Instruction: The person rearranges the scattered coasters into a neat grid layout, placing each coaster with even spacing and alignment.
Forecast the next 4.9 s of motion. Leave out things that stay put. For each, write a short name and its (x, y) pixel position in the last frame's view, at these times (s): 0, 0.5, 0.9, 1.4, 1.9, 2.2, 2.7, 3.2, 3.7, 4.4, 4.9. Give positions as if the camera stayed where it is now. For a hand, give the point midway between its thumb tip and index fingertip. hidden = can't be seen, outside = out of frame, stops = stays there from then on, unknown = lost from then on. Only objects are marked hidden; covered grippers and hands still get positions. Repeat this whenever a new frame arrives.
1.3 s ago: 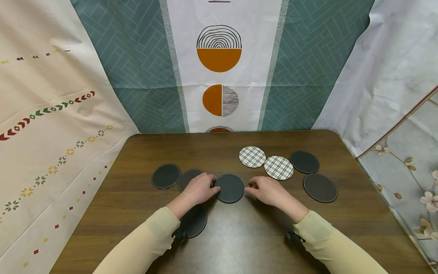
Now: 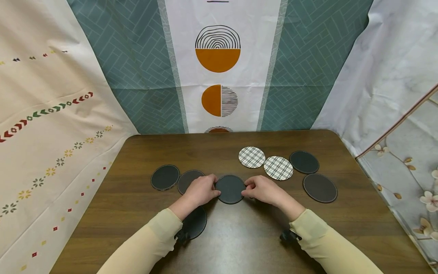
black round coaster: (230, 190) (230, 189) (230, 189) (241, 188) (251, 190) stops
left hand: (217, 190) (216, 190) (217, 188) (227, 187) (238, 192) stops
right hand: (241, 190) (242, 190) (243, 187) (254, 184) (263, 186) stops

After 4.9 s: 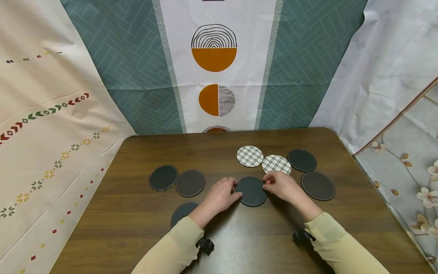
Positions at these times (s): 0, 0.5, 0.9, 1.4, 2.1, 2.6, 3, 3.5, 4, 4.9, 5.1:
left hand: (237, 191) (237, 180) (236, 170) (237, 162) (236, 163) (236, 164) (237, 163) (236, 162) (232, 158) (232, 164) (232, 165)
right hand: (261, 185) (263, 180) (263, 170) (263, 159) (263, 160) (262, 159) (261, 159) (261, 157) (257, 154) (255, 163) (256, 162)

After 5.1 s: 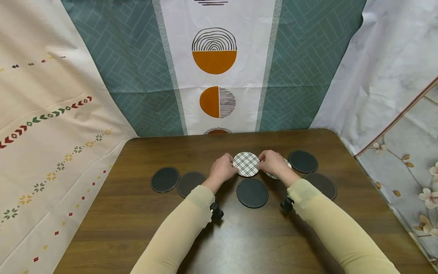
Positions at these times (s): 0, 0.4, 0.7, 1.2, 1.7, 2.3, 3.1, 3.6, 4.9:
left hand: (233, 166) (233, 167) (233, 168) (235, 167) (235, 168) (235, 167) (237, 163) (256, 159) (271, 168)
right hand: (256, 164) (257, 165) (257, 165) (258, 165) (258, 165) (258, 165) (271, 164) (288, 172) (292, 175)

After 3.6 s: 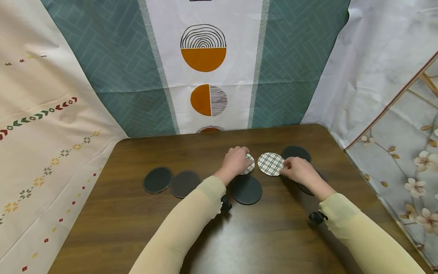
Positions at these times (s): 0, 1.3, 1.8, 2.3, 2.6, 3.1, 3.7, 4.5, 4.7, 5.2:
white plaid coaster: (271, 164) (271, 164) (274, 161) (272, 160) (272, 160) (270, 159) (255, 160) (228, 170) (221, 173) (214, 182)
left hand: (248, 157) (264, 165) (264, 165) (264, 161) (264, 160) (263, 156) (246, 153) (219, 164) (213, 169) (205, 180)
right hand: (280, 169) (284, 171) (283, 171) (283, 170) (283, 167) (284, 162) (271, 158) (244, 163) (239, 166) (231, 174)

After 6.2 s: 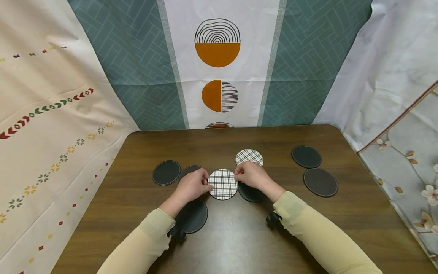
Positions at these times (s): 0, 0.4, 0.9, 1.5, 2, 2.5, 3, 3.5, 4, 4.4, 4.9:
left hand: (207, 184) (208, 187) (209, 185) (208, 185) (209, 185) (209, 185) (196, 179) (180, 183) (176, 188) stops
right hand: (234, 178) (233, 179) (233, 183) (233, 183) (233, 183) (233, 183) (229, 176) (217, 170) (207, 169) (202, 171) (202, 174)

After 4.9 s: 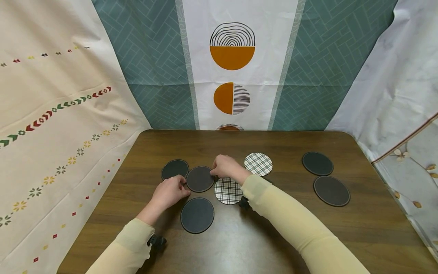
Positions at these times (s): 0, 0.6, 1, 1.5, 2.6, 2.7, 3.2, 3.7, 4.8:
dark brown round coaster: (201, 179) (200, 179) (198, 178) (197, 176) (228, 158) (228, 158) (230, 158) (231, 158) (233, 160)
left hand: (185, 189) (185, 188) (185, 187) (184, 180) (211, 161) (212, 160) (215, 161) stops
right hand: (211, 175) (211, 173) (207, 170) (209, 167) (236, 152) (237, 152) (240, 154) stops

